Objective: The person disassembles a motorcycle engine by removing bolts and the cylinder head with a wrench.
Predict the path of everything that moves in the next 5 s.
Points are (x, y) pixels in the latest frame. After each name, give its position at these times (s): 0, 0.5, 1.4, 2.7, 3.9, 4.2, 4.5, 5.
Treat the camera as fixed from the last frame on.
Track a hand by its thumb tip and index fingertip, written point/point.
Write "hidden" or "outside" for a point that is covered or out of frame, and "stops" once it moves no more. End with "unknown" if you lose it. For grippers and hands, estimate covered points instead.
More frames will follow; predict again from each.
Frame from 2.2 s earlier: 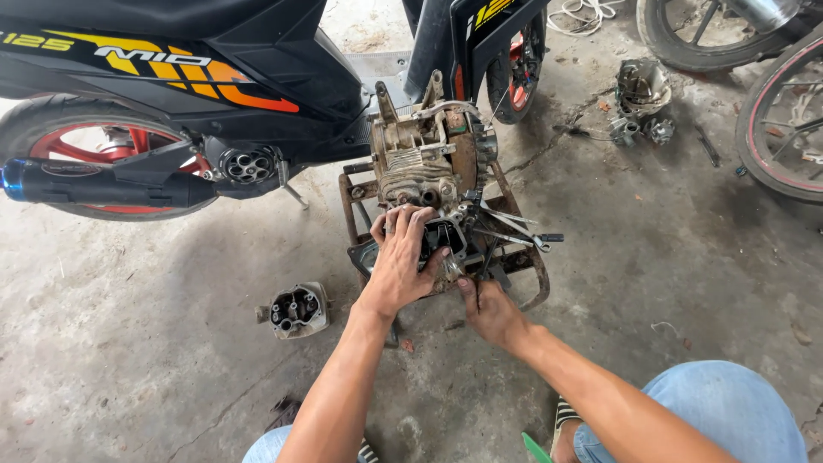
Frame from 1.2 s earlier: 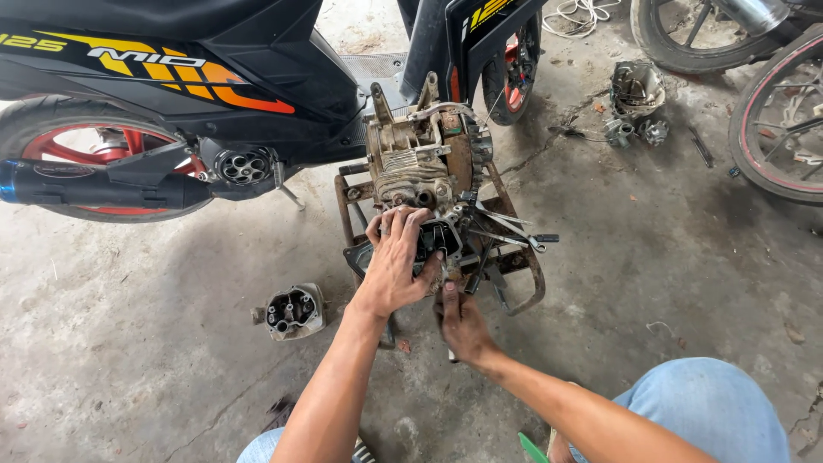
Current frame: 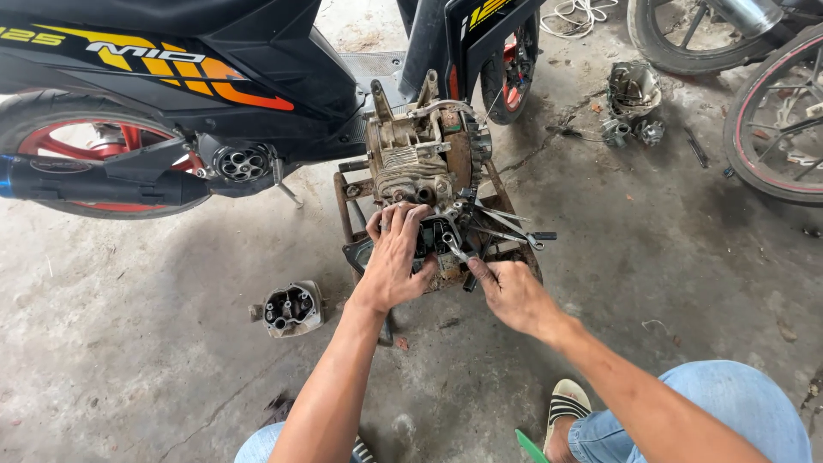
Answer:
slim silver ring wrench: (478, 270) (456, 305) (461, 288) (486, 282) (462, 285) (462, 285) (455, 302) (424, 317)
large silver ring wrench: (505, 224) (505, 224) (505, 224) (505, 224) (583, 205) (476, 262) (475, 265) (466, 282)
left hand: (436, 265)/(431, 212) (437, 256)/(432, 211) (443, 249)/(429, 214) (447, 250)/(433, 209) (444, 250)/(429, 211) (444, 248)/(427, 208) (439, 255)/(410, 249) (389, 265)/(413, 277)
right hand: (471, 261)/(497, 303) (453, 275)/(450, 320) (450, 277)/(448, 301) (466, 289)/(474, 290) (577, 207)/(555, 228) (453, 279)/(479, 284) (449, 293)/(473, 302) (462, 289)/(480, 323)

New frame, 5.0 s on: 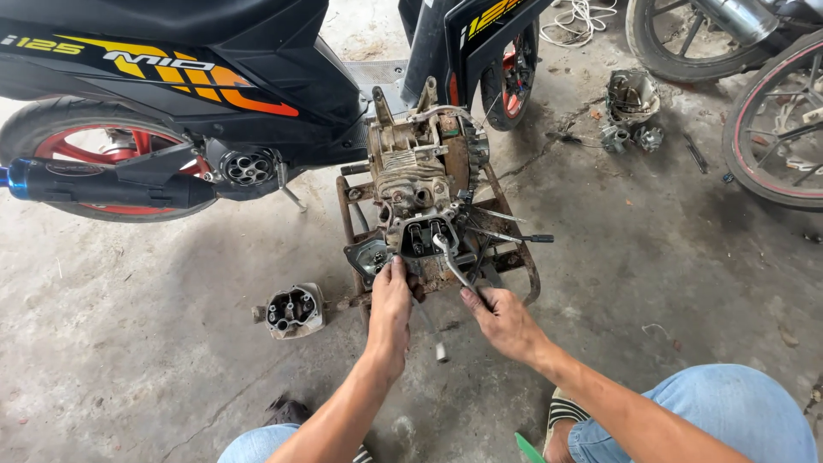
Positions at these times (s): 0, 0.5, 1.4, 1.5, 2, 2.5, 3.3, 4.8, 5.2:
slim silver ring wrench: (426, 319) (436, 325) (459, 299) (462, 296) (474, 282) (492, 265) (483, 282) stops
left hand: (392, 268)/(415, 280) (426, 272)/(425, 268) (437, 248)/(459, 267) (432, 247)/(453, 268) (440, 255)/(450, 269) (443, 254)/(454, 270) (459, 271)/(465, 272) (468, 271)/(468, 289) (461, 268)/(470, 277)
right hand: (463, 293)/(481, 326) (464, 294)/(473, 328) (455, 299)/(462, 276) (457, 296)/(462, 278) (468, 273)/(468, 280) (494, 255)/(494, 270) (467, 271)/(477, 295) (483, 269)/(493, 299) (477, 270)/(486, 300)

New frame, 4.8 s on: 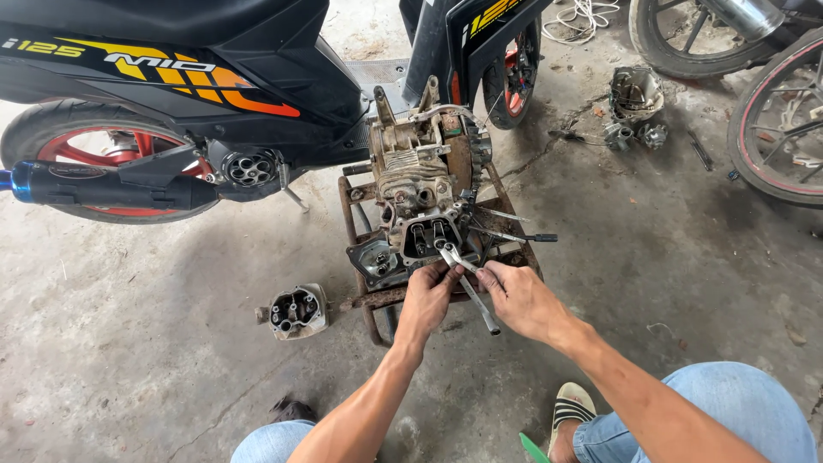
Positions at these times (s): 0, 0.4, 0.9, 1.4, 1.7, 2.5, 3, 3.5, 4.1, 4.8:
slim silver ring wrench: (486, 278) (484, 282) (484, 284) (484, 280) (486, 271) (480, 297) (458, 290) (444, 299) (506, 273) (469, 269)
large silver ring wrench: (468, 288) (466, 286) (462, 284) (463, 287) (462, 289) (432, 285) (418, 283) (417, 284) (417, 282) (427, 277)
left hand: (467, 268)/(468, 287) (461, 265)/(469, 274) (460, 268)/(469, 274) (456, 272)/(464, 270) (460, 271)/(465, 280) (439, 279)/(441, 290) (430, 277)/(423, 291) (429, 275)/(420, 288) (427, 273)/(417, 291) (434, 271)/(431, 292)
right hand: (482, 267)/(493, 296) (476, 267)/(485, 297) (470, 275)/(474, 296) (468, 267)/(472, 281) (472, 269)/(483, 279) (482, 291)/(475, 311) (460, 279)/(451, 301) (451, 283)/(440, 313) (477, 264)/(486, 275) (439, 248)/(446, 248)

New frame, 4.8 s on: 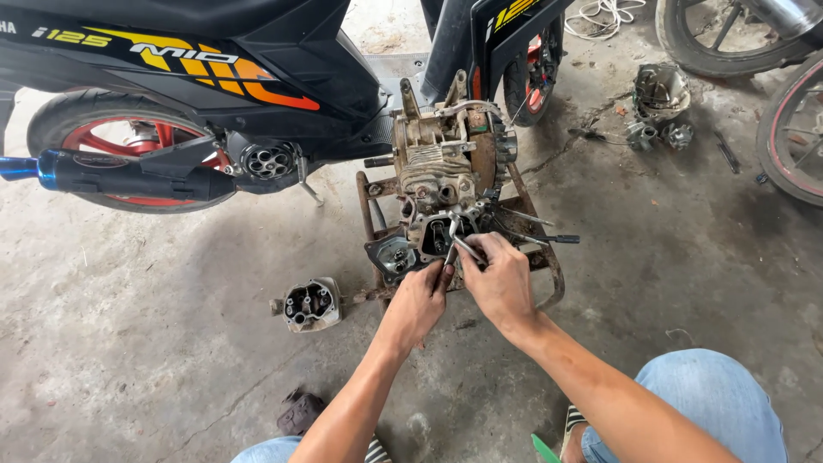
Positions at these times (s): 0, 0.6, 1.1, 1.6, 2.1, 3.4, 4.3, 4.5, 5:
slim silver ring wrench: (486, 266) (488, 292) (480, 292) (494, 285) (479, 300) (486, 271) (485, 266) (490, 263) (495, 265)
large silver ring wrench: (442, 273) (384, 255) (398, 236) (399, 238) (398, 238) (394, 237) (376, 277) (366, 286) (353, 288)
left hand: (450, 267)/(446, 289) (420, 249)/(411, 260) (459, 245)/(400, 224) (453, 252)/(400, 228) (452, 244)/(400, 227) (419, 221)/(406, 225) (394, 272)/(384, 275) (387, 286)/(375, 284) (367, 283)/(354, 281)
right hand: (457, 244)/(463, 244) (486, 285)/(479, 289) (475, 279)/(469, 283) (494, 281)/(484, 279) (474, 286)/(469, 284) (459, 248)/(465, 238) (449, 251)/(456, 234) (456, 247)/(463, 233) (458, 255)/(464, 237)

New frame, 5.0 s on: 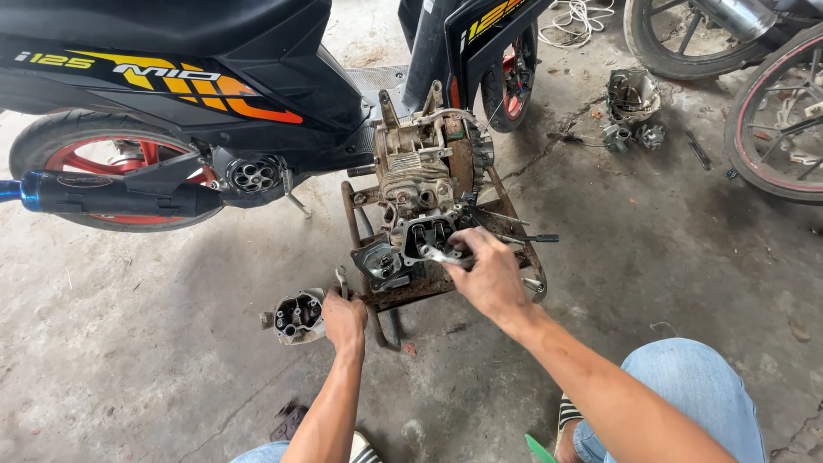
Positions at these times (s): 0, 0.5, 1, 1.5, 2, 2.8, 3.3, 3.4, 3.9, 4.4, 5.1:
slim silver ring wrench: (480, 269) (471, 263) (475, 260) (429, 311) (431, 289) (431, 292) (435, 291) (435, 290) (432, 293) (430, 301) (440, 296)
large silver ring wrench: (345, 298) (391, 254) (405, 251) (398, 248) (402, 246) (405, 247) (406, 249) (406, 248) (405, 249) (382, 221) (398, 229)
left hand: (358, 293)/(345, 292) (421, 250)/(412, 253) (430, 247)/(423, 248) (425, 246)/(417, 242) (432, 250)/(422, 239) (431, 249)/(424, 244) (432, 253)/(429, 248) (432, 253)/(429, 249) (431, 253)/(428, 247) (435, 219)/(380, 198) (433, 223)/(400, 198)
right hand: (444, 261)/(449, 243) (444, 254)/(450, 239) (449, 250)/(462, 250) (426, 286)/(422, 307) (424, 273)/(413, 277) (429, 294)/(425, 300) (416, 310)/(413, 320) (414, 311)/(412, 319) (408, 313)/(413, 320) (422, 320)/(417, 304) (424, 309)/(430, 319)

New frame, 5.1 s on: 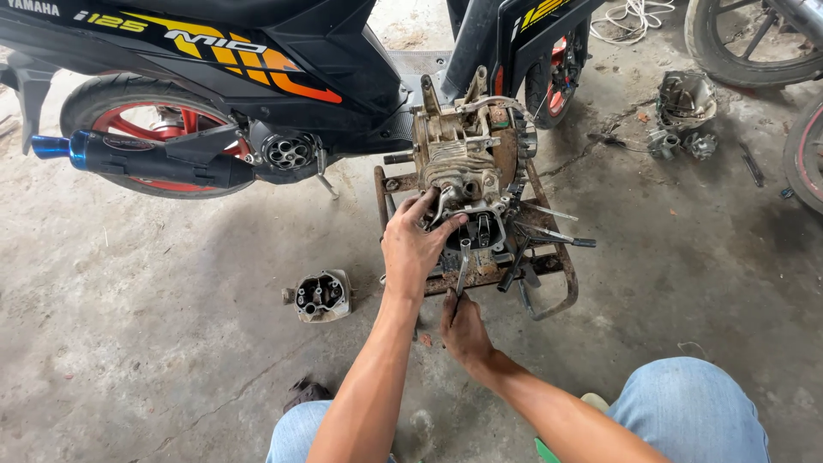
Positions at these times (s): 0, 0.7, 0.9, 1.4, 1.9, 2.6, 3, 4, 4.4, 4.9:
slim silver ring wrench: (459, 291) (455, 293) (459, 295) (462, 293) (502, 285) (474, 302) (467, 306) (458, 304) (497, 279) (530, 249)
large silver ring wrench: (431, 219) (460, 154) (461, 159) (459, 157) (454, 160) (413, 208) (422, 257) (433, 253) (419, 250) (426, 252)
left hand: (468, 216)/(435, 187) (488, 148)/(486, 119) (488, 146)/(491, 129) (486, 146)/(489, 136) (479, 152)/(485, 147) (436, 184)/(447, 182) (451, 251)/(447, 245) (462, 246)/(460, 239) (455, 247)/(450, 241) (461, 248)/(454, 232)
right hand: (442, 302)/(446, 313) (443, 295)/(441, 322) (446, 297)/(443, 320) (449, 298)/(445, 326) (515, 292)/(505, 281) (472, 301)/(466, 319) (463, 305)/(456, 313) (456, 299)/(447, 298) (494, 282)/(484, 280) (515, 252)/(507, 249)

